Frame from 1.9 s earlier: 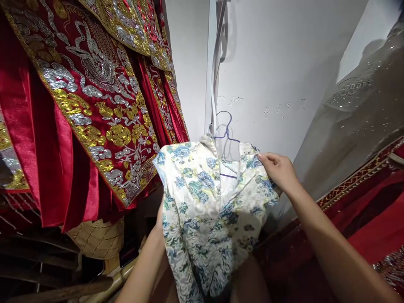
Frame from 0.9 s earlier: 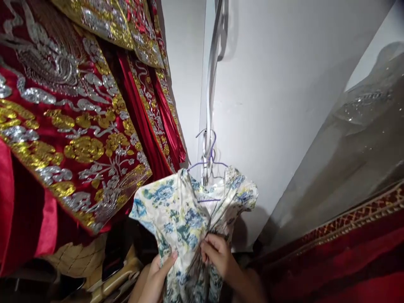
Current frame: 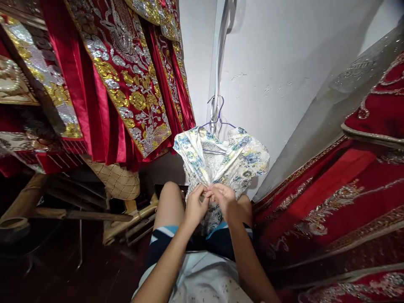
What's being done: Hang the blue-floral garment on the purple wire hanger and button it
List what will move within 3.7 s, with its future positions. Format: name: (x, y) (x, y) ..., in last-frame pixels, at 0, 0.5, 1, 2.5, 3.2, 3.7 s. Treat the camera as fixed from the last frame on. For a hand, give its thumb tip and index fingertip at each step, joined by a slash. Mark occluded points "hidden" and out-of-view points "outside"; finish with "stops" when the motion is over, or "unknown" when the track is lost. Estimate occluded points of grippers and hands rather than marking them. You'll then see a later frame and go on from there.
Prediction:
blue-floral white garment: (218, 173) (210, 169) (210, 164) (209, 193) (206, 192) (202, 187)
left hand: (207, 196)/(208, 198) (212, 198)/(213, 201) (209, 146)/(211, 139) (209, 173)/(210, 168) (211, 185)/(209, 183) (182, 167)/(171, 173)
right hand: (210, 185)/(208, 190) (222, 132)/(221, 138) (218, 136)/(217, 143) unknown

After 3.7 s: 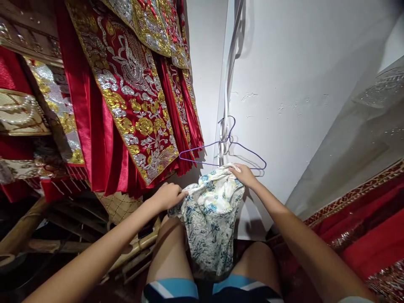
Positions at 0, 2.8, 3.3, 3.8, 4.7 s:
blue-floral white garment: (211, 219) hidden (207, 204) (208, 197) (217, 194)
right hand: (230, 167)/(230, 170) (276, 229)/(258, 212) (235, 216)/(232, 216) (220, 211)/(221, 222) (224, 151)/(223, 156)

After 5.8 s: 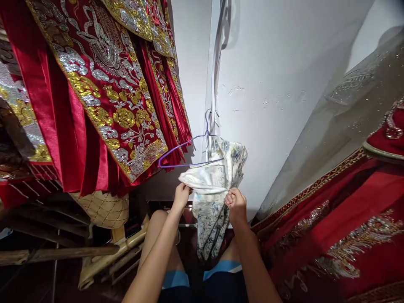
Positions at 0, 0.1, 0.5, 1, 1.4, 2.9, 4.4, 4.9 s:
blue-floral white garment: (217, 192) (219, 197) (210, 222) (207, 210) (202, 198) (207, 201) (156, 232) (211, 192)
purple wire hanger: (199, 150) (199, 150) (199, 150) (199, 150) (199, 150) (199, 150) hidden (226, 133)
left hand: (192, 183)/(191, 186) (196, 181)/(195, 185) (213, 178)/(214, 178) (182, 204)/(175, 212) (173, 169)/(175, 171) (177, 144)/(178, 146) unknown
right hand: (229, 189)/(231, 196) (235, 196)/(238, 204) (207, 195)/(206, 189) (217, 160)/(219, 166) (225, 162)/(232, 168) (257, 160)/(243, 163) (220, 171)/(216, 168) (271, 153)/(266, 155)

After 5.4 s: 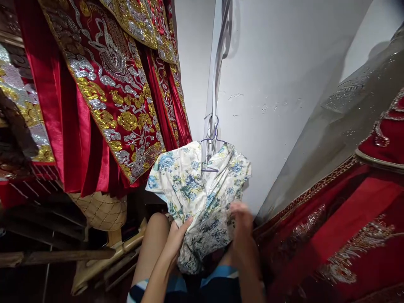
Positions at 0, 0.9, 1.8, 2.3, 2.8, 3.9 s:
blue-floral white garment: (201, 198) (204, 188) (204, 196) (208, 191) (221, 223) (201, 203)
left hand: (193, 216)/(192, 208) (202, 214)/(201, 206) (210, 153)/(212, 155) unknown

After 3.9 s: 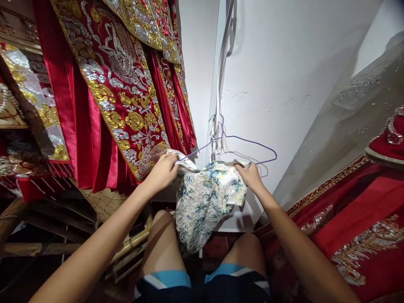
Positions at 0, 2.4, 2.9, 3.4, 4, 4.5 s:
purple wire hanger: (224, 150) hidden (211, 152) stops
right hand: (234, 166)/(235, 168) (233, 227)/(219, 229) (216, 209)/(216, 223) (217, 214)/(215, 226) (217, 213)/(214, 224) (214, 213)/(211, 226)

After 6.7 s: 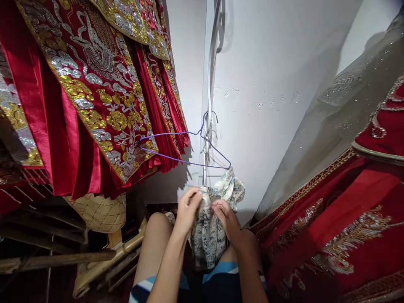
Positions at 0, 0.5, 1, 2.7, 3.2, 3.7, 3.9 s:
blue-floral white garment: (211, 219) (205, 219) (192, 206) (210, 191) (209, 195) (209, 199) (204, 195)
purple wire hanger: (193, 149) (193, 149) (193, 149) (199, 135) (214, 140) (227, 144) (211, 142)
left hand: (201, 193)/(204, 195) (199, 222)/(196, 225) (164, 182)/(164, 187) (169, 148)/(170, 149) unknown
right hand: (213, 209)/(213, 210) (215, 178)/(208, 171) (220, 166)/(223, 171) (273, 140)/(245, 139) (204, 190)/(199, 180) (267, 162)/(262, 163) (256, 153)/(252, 155)

